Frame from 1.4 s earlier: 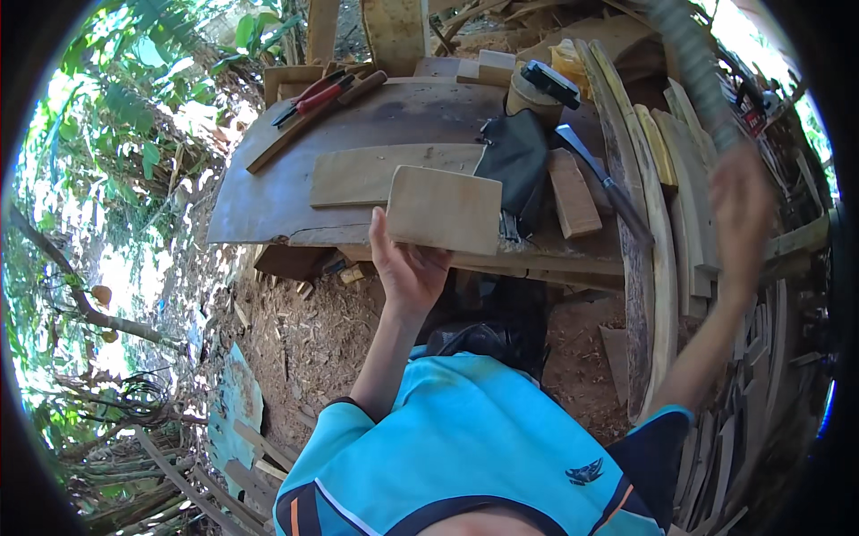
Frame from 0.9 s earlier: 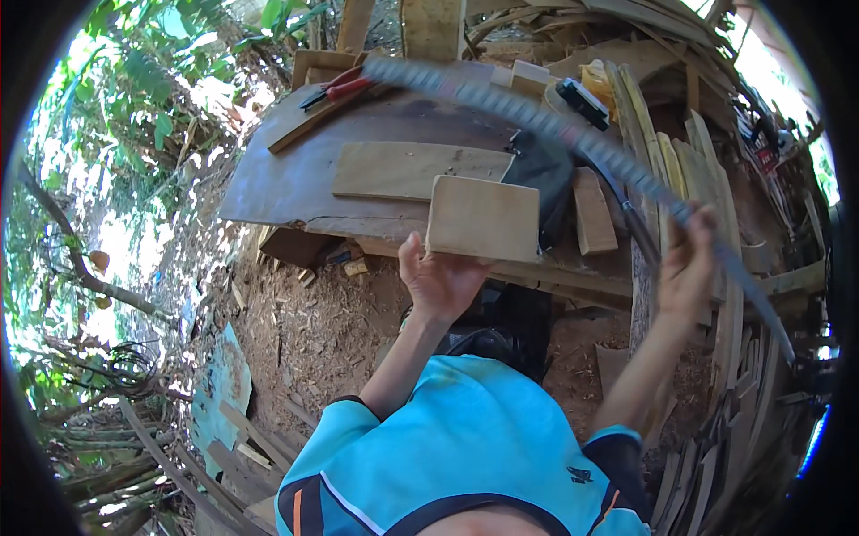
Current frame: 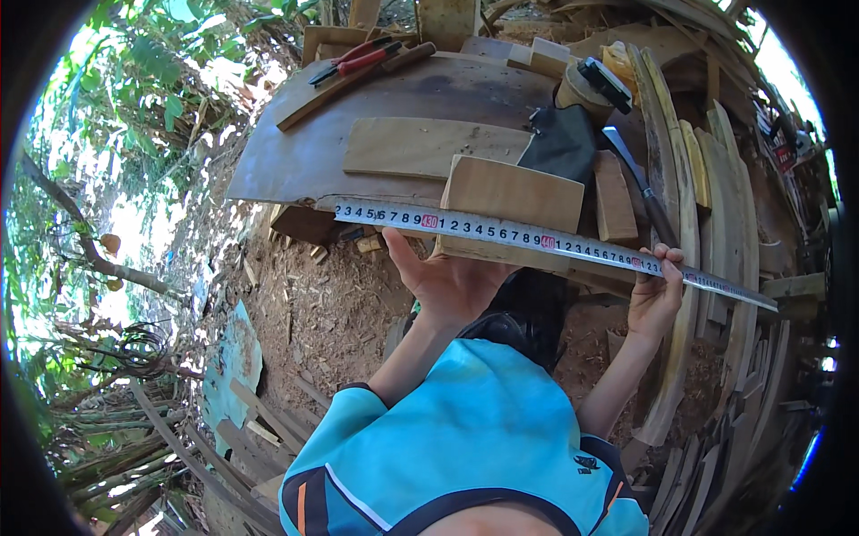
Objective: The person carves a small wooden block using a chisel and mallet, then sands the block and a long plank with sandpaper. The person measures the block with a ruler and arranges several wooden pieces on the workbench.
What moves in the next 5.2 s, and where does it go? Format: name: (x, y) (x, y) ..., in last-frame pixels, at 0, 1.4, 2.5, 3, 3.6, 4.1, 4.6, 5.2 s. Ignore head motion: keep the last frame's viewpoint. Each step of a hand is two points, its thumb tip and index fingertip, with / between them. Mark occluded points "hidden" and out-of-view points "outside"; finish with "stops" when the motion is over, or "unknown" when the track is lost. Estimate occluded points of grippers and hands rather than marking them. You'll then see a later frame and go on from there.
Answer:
flat rounded wooden block: (510, 212) (501, 215) (473, 168) stops
metal measuring tape strip: (570, 248) (567, 251) (616, 213) (548, 167) (553, 178) (539, 176) (534, 174) (532, 175)
left hand: (371, 239)/(473, 186) (372, 236)/(465, 189) (434, 144)/(437, 136) (414, 158)/(414, 159) (432, 161)/(434, 168) (434, 165)/(438, 173) (435, 167)/(440, 178) (434, 167)/(439, 180)
right hand: (669, 263)/(669, 253) (659, 257)/(651, 258) (645, 221)/(644, 209) (529, 159)/(537, 153) (521, 173)/(540, 169) (519, 171)/(545, 164) stops

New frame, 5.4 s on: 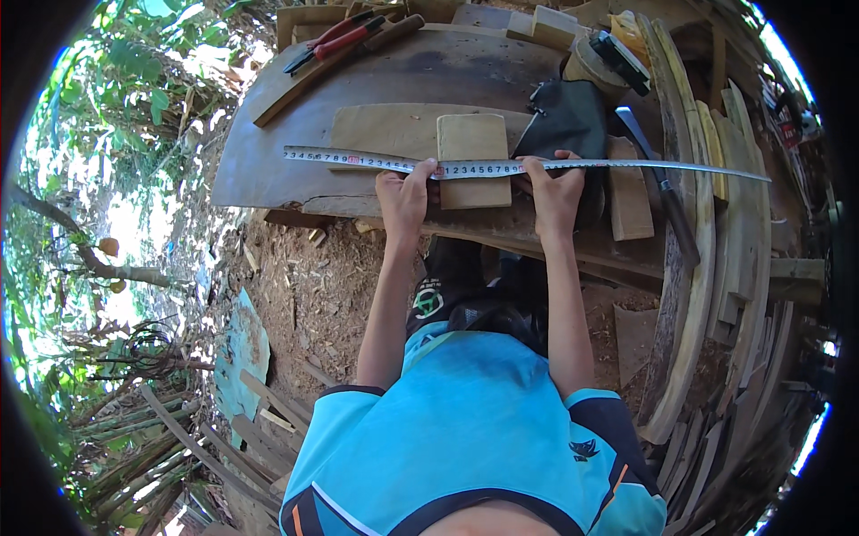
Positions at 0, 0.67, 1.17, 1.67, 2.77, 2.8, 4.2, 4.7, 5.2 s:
flat rounded wooden block: (474, 161) (474, 161) (474, 161) (475, 151) (471, 236) (471, 237) (470, 254) (494, 241) (475, 233)
metal measuring tape strip: (540, 165) (554, 172) (616, 244) (673, 272) (555, 300) (555, 301) (551, 304) (716, 253) (784, 367)
left hand: (429, 159)/(436, 173) (431, 156)/(435, 171) (412, 143)/(434, 144) (502, 178)/(456, 129) (411, 262)/(450, 158) (411, 262)/(451, 159) (408, 259)/(450, 160) (436, 243)/(469, 191) (407, 220)/(447, 171)
right hand: (527, 158)/(552, 151) (527, 154)/(556, 149) (573, 179)/(581, 174) (617, 189)/(617, 171) (583, 242)/(590, 244) (583, 243)/(590, 244) (582, 241)/(585, 248) (778, 364)/(775, 334) unknown

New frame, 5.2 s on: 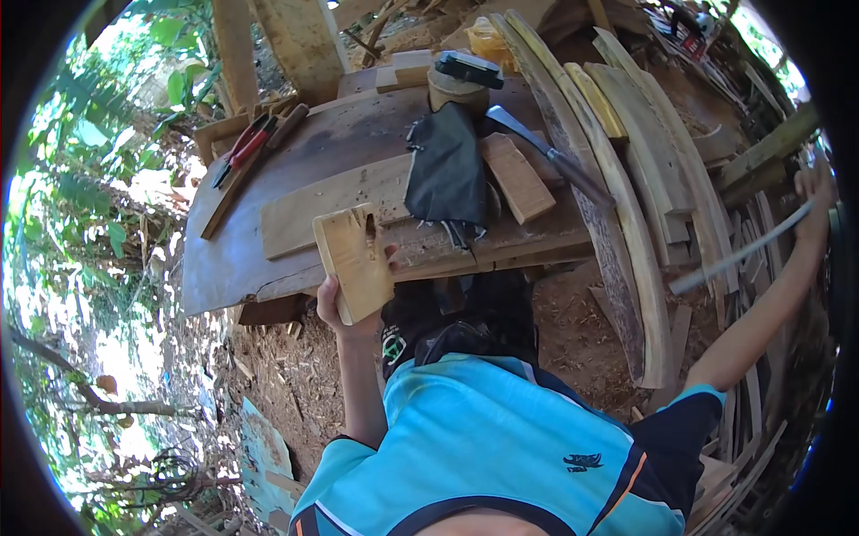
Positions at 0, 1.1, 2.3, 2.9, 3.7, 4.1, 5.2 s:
flat rounded wooden block: (354, 263) (235, 259) (215, 279) stops
metal measuring tape strip: (758, 244) (598, 167) (569, 172) stops
dark cloth: (447, 172) (447, 172) (468, 87) (352, 213) (400, 275) (444, 233) (362, 297)
round sanding disc: hidden hidden (425, 228) (235, 217) (241, 207) stops
long wooden plank: (376, 192) (376, 192) (376, 192) (376, 192) (386, 192) (368, 162) (371, 90)
left hand: (327, 277)/(351, 228) (263, 259)/(228, 242) (404, 231)/(400, 215) (220, 216)/(217, 210) (308, 250)/(297, 193) (276, 219)/(268, 150) (253, 126)/(239, 63)
right hand: (802, 134)/(797, 134) (574, 156)/(576, 131) (491, 79)/(478, 74) (391, 179)/(366, 154) (411, 252)/(391, 230) (475, 238)/(466, 216) (371, 247)/(339, 264)

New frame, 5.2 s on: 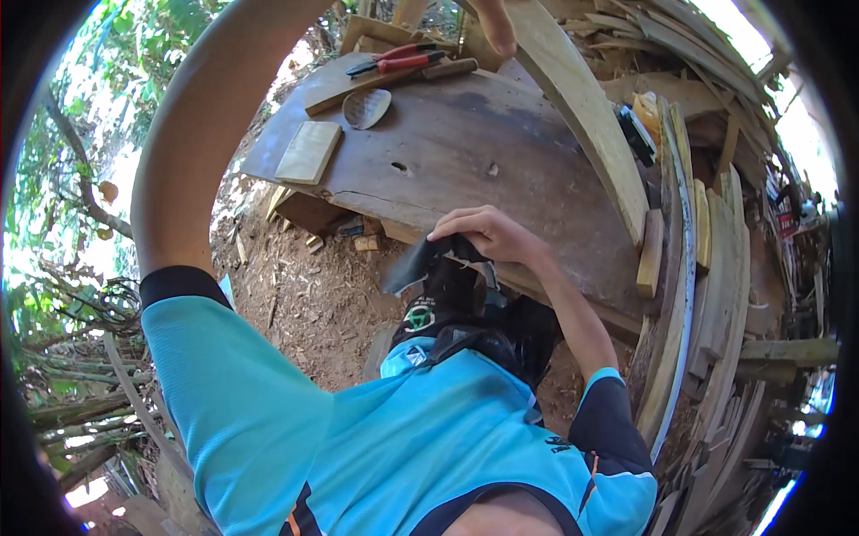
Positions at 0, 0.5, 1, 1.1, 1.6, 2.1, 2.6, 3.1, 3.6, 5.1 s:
flat rounded wooden block: (309, 151) (309, 151) (309, 151) (309, 151) (309, 151) (316, 141) (321, 133) (431, 107) (517, 128) (517, 128)
dark cloth: (436, 257) (381, 184) (406, 274) (442, 328) (461, 153) (600, 206) (629, 261) (622, 263) (573, 276) (567, 287)
long wooden plank: (580, 100) (564, 83) (580, 113) (552, 106) (558, 180) (521, 193) stops
left hand: (493, 50)/outside (496, 68)/(487, 11) (478, 70)/(484, 2) (435, 87)/(453, 17) (361, 161)/(406, 80) (380, 186)/(415, 130) (350, 149)/(317, 116) (412, 143)/(414, 89) (522, 122)/(556, 85) (585, 111)/(561, 88)
right hand: (474, 221)/(442, 216) (431, 183)/(405, 174) (473, 285)/(446, 273) (475, 310)/(447, 305) (473, 190)/(474, 141) (577, 216)/(589, 198) (630, 261)/(663, 252) (619, 269)/(657, 247) (564, 278)/(583, 258) (558, 290)/(568, 279)

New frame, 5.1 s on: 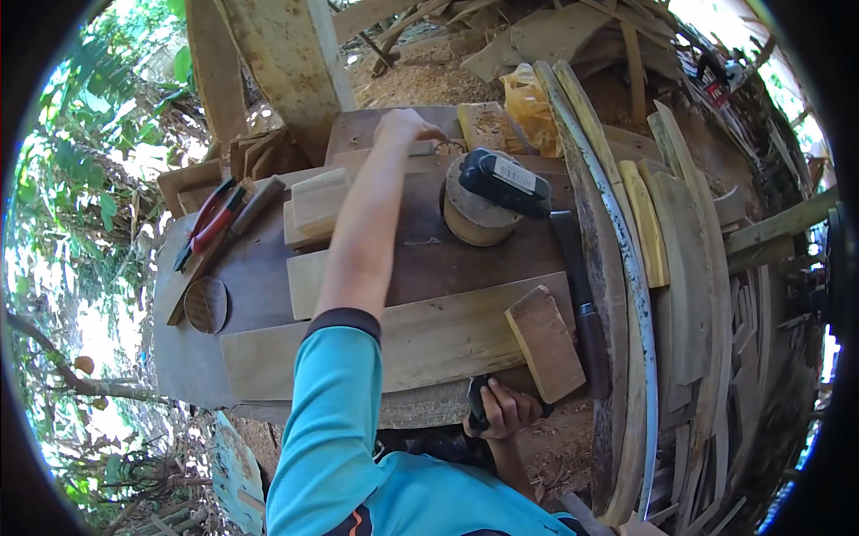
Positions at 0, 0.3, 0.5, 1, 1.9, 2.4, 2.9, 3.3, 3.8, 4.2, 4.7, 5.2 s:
flat rounded wooden block: (311, 284) (311, 284) (311, 284) (311, 284) (311, 284) (311, 284) (311, 284) (311, 284) (311, 284) (311, 284) (349, 302) (412, 225)
dark cloth: (483, 402) (479, 403) (476, 402) (482, 399) (487, 387) (477, 402) (423, 325) (470, 403) (483, 404) stops
small pale wooden block: (319, 200) (319, 200) (319, 200) (319, 200) (319, 200) (319, 200) (319, 200) (276, 212) (242, 292) stops
oblong brown wooden block: (303, 230) (303, 230) (303, 230) (303, 230) (303, 230) (303, 230) (303, 230) (303, 230) (303, 230) (338, 195) (346, 252) (409, 182)
thick square wooden block: hidden hidden hidden (396, 130) (412, 254) (331, 331) (301, 381) stops
narrow wooden block: hidden hidden hidden (411, 132) (427, 255) (420, 273) (425, 252) (451, 358) stops
left hand: (444, 140)/(409, 121) (426, 149)/(392, 128) (400, 152)/(376, 136) (437, 121)/(421, 105) (434, 256)/(449, 166) (354, 326)/(346, 234) (324, 275)/(314, 210) (303, 227)/(298, 175) (302, 231)/(299, 173) (321, 224)/(335, 167) (336, 280)/(353, 210) (422, 169)/(388, 171)
right hand: (473, 412)/(484, 389) (476, 405)/(481, 391) (481, 401)/(480, 389) (470, 406)/(486, 381) (472, 391)/(488, 370) (475, 385)/(487, 367) (429, 266)/(447, 232) (456, 370)/(465, 345) (456, 373)/(470, 352) stops

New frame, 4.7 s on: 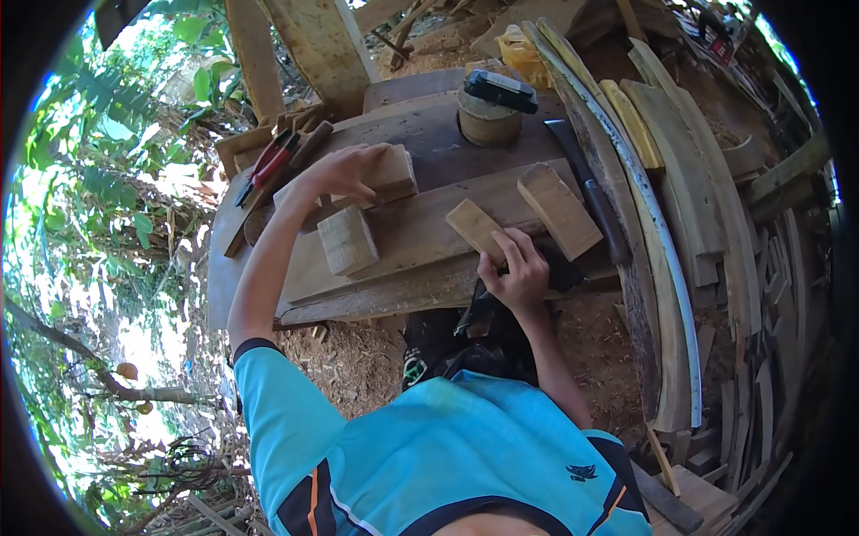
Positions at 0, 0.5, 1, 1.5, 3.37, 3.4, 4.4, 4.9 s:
flat rounded wooden block: (387, 192) (433, 137) stops
small pale wooden block: (296, 200) (296, 200) (296, 200) (296, 200) (375, 118) (380, 123) stops
oblong brown wooden block: (383, 172) (429, 113) (436, 113) (428, 115) stops
left hand: (375, 198)/(385, 142) (437, 106)/(410, 115) (427, 100)/(398, 94) (410, 98)/(409, 86) (380, 102)/(355, 113) (389, 104)/(362, 112) (404, 145)/(367, 92) (526, 206)/(578, 188)

